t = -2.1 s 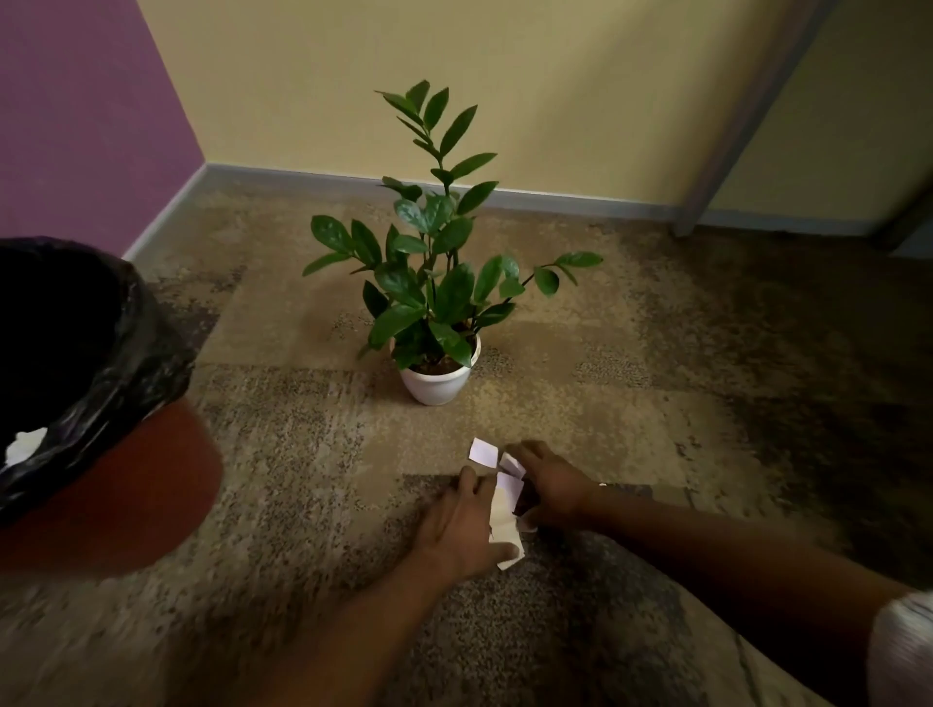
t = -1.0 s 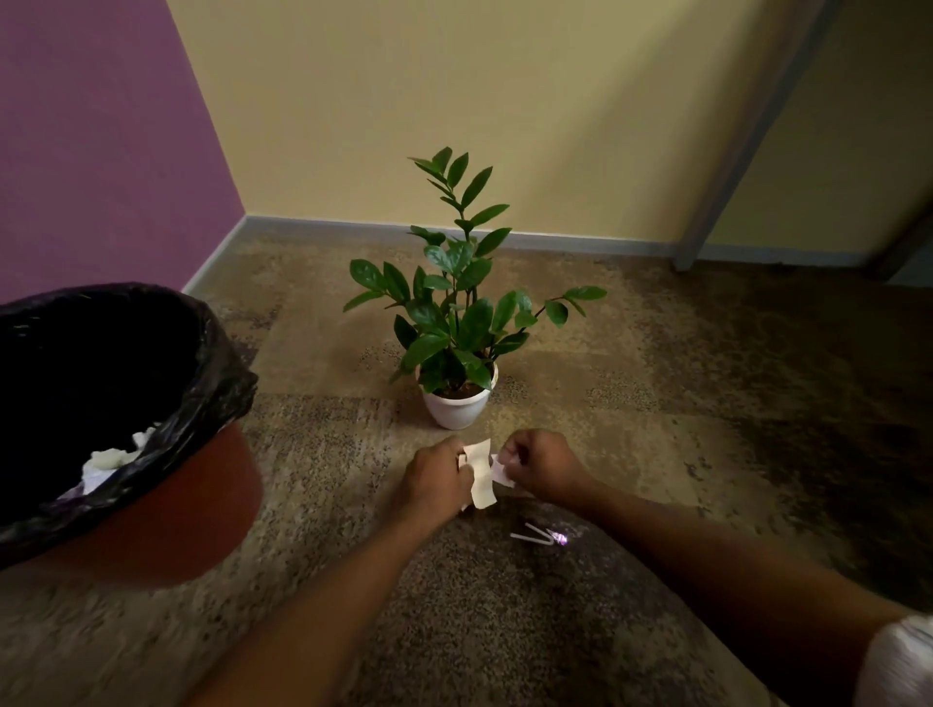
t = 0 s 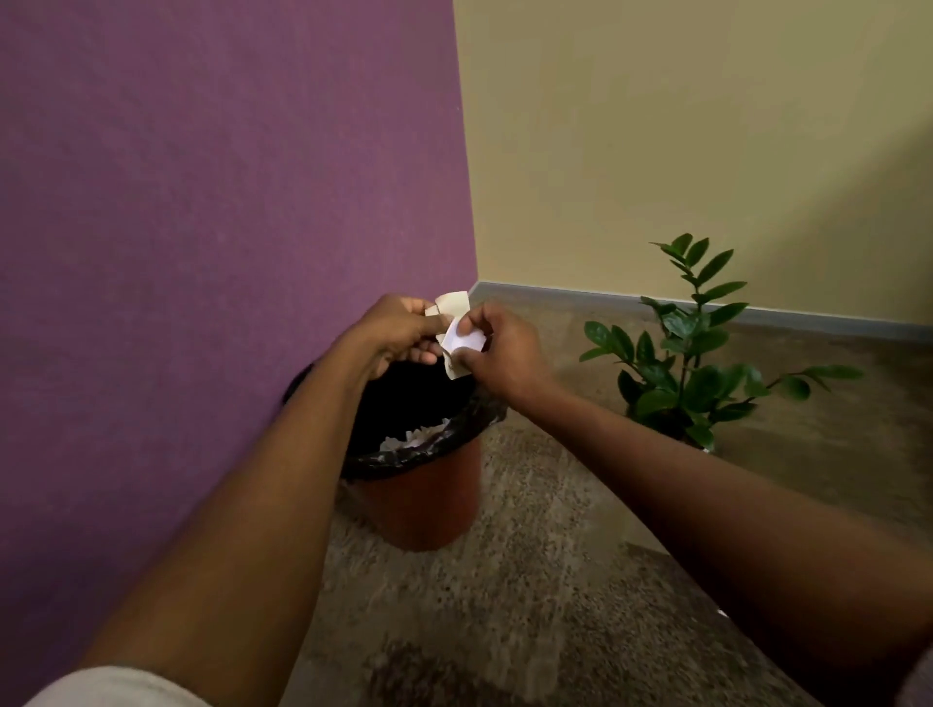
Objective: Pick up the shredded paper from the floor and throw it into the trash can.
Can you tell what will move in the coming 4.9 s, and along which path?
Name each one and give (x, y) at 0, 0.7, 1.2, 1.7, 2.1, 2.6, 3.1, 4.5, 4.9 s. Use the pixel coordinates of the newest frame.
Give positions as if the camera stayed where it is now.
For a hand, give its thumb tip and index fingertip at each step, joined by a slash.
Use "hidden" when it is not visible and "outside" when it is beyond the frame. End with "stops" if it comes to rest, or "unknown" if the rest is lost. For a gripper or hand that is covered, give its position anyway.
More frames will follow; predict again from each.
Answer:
bunch of cream and white torn paper: (458, 332) (409, 350) hidden hidden hidden hidden hidden hidden hidden
small white paper square: (713, 547) (713, 547) (713, 547) (713, 547) (713, 547) (713, 547) (732, 570) (714, 562) (630, 448)
thin white paper strips: (749, 619) (749, 619) (749, 619) (749, 619) (749, 619) (749, 619) (733, 601) (725, 561) (640, 449)
left hand: (448, 323)/(444, 326) (386, 333)/(383, 332) (452, 329)/(453, 335) (693, 433)/(699, 443) (708, 567)/(711, 542) (706, 545)/(720, 534) (707, 565)/(709, 575) (714, 555)/(710, 556) (643, 459)/(623, 453)
right hand: (458, 357)/(462, 333) (432, 359)/(436, 334) (482, 349)/(474, 325) (713, 461)/(718, 456) (801, 579)/(784, 565) (767, 637)/(760, 629) (748, 605)/(752, 608) (721, 573)/(729, 572) (639, 461)/(643, 460)

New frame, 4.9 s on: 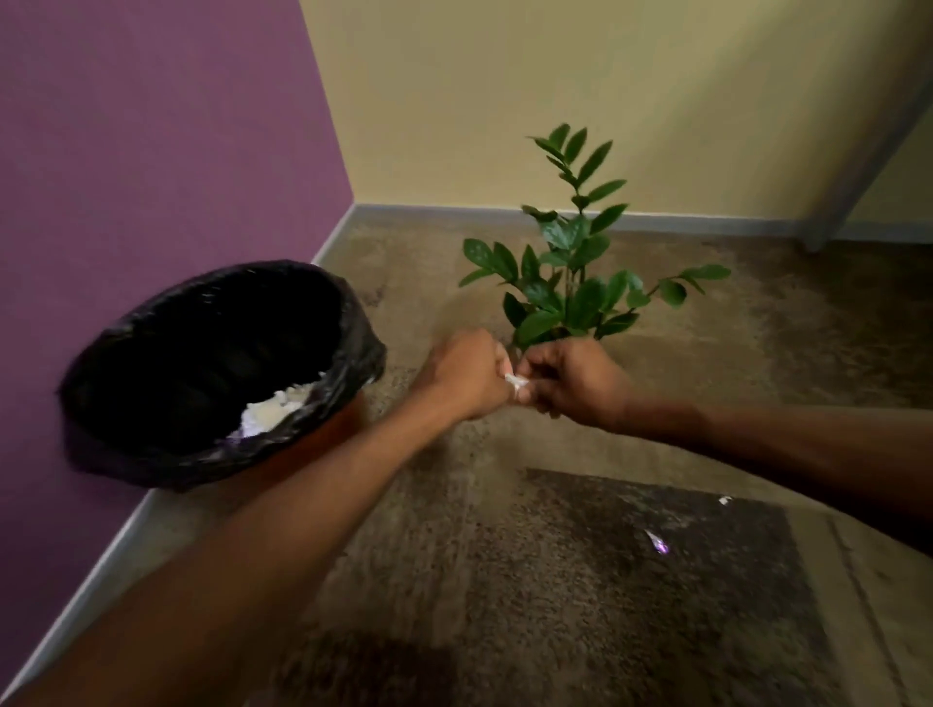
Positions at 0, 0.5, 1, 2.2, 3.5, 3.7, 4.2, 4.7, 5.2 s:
small white paper square: (513, 380) (288, 310) hidden hidden hidden hidden hidden hidden hidden
thin white paper strips: (520, 382) (287, 304) hidden hidden hidden hidden hidden hidden hidden
shiny purple wrapper scrap: (659, 544) (659, 544) (659, 544) (659, 544) (628, 520) (623, 517) (581, 521) (549, 458) (466, 363)
tiny white paper scrap: (725, 500) (725, 500) (725, 500) (725, 500) (717, 511) (694, 504) (627, 483) (558, 461) hidden
left hand: (526, 392)/(506, 387) (293, 312)/(270, 321) (222, 327)/(242, 332) (624, 529)/(631, 503) (627, 518)/(636, 511) (609, 507)/(613, 512) (568, 522)/(578, 534) (545, 456)/(543, 458) (462, 362)/(463, 370)
right hand: (522, 393)/(526, 392) (298, 322)/(304, 317) (323, 312)/(308, 307) (737, 511)/(737, 472) (725, 514)/(721, 515) (713, 515)/(701, 517) (617, 526)/(611, 534) (555, 459)/(553, 460) (488, 373)/(460, 360)

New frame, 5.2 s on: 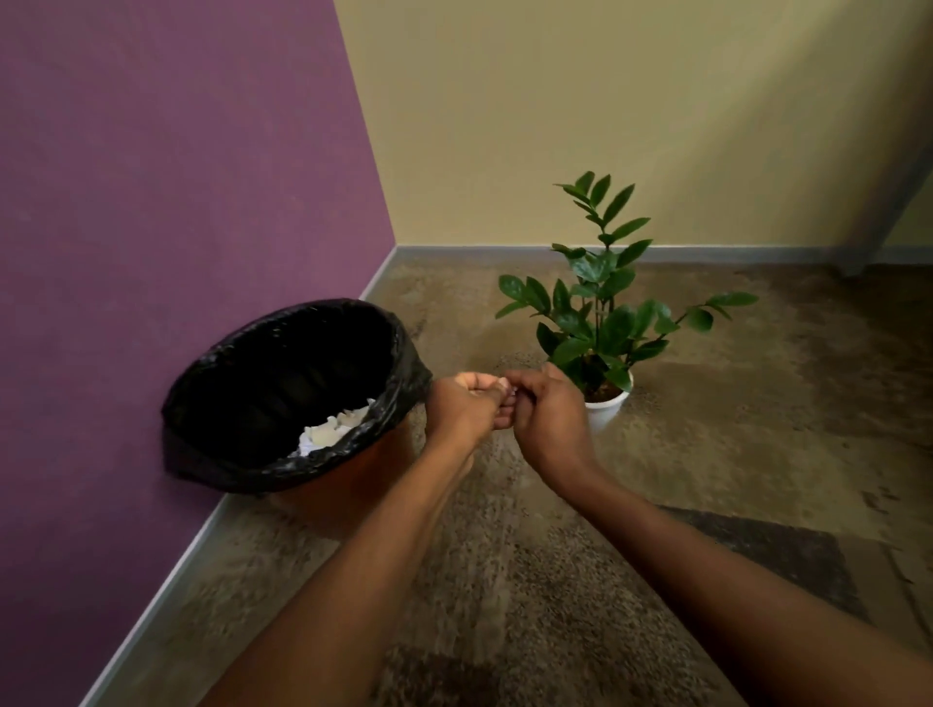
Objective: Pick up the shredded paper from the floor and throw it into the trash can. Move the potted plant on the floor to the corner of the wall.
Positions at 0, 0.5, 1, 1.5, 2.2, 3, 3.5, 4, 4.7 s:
shiny purple wrapper scrap: (504, 386) (348, 356) hidden hidden hidden hidden hidden hidden hidden
green plant in white pot: (595, 341) (595, 341) (595, 341) (595, 341) (595, 341) (596, 336) (593, 266) outside (478, 73)
left hand: (501, 386)/(502, 393) (335, 346)/(341, 354) (310, 363)/(322, 360) (450, 366)/(458, 371) (548, 445)/(564, 413) (581, 405)/(589, 394) (586, 363)/(594, 349) (609, 135)/(620, 115) (475, 176)/(481, 154)
right hand: (525, 394)/(499, 383) (397, 356)/(378, 348) (393, 358)/(364, 347) (518, 367)/(492, 363) (616, 441)/(606, 416) (611, 402)/(596, 379) (619, 353)/(606, 339) (646, 112)/(622, 106) (500, 141)/(482, 138)

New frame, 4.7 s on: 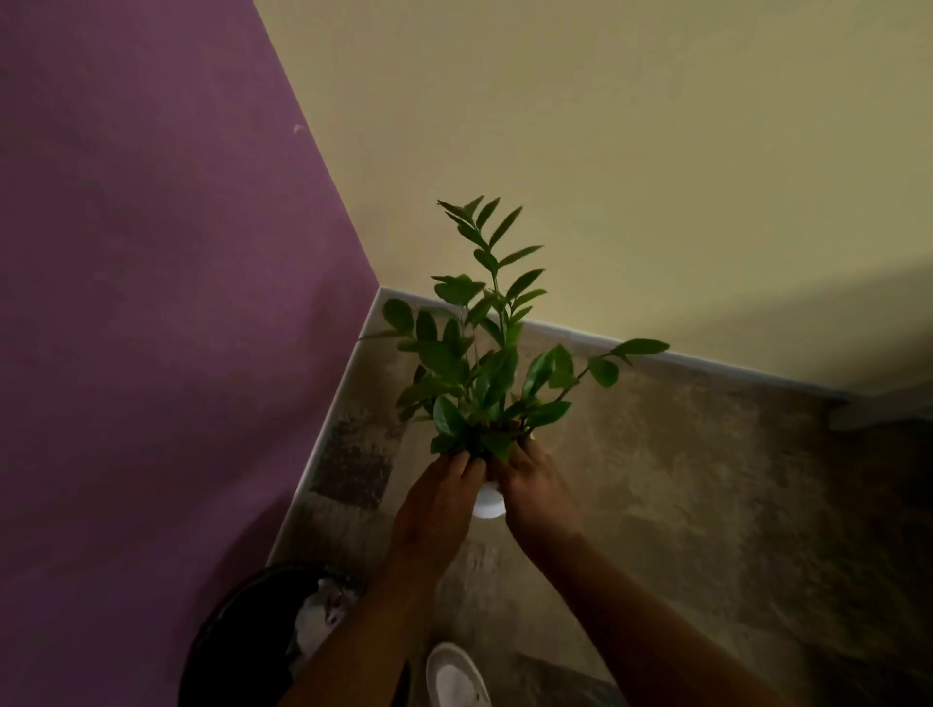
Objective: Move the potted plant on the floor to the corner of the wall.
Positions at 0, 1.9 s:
green plant in white pot: (484, 396) (414, 342)
left hand: (468, 519)/(477, 481) (418, 406)/(411, 387)
right hand: (499, 486)/(481, 452) (462, 389)/(449, 378)

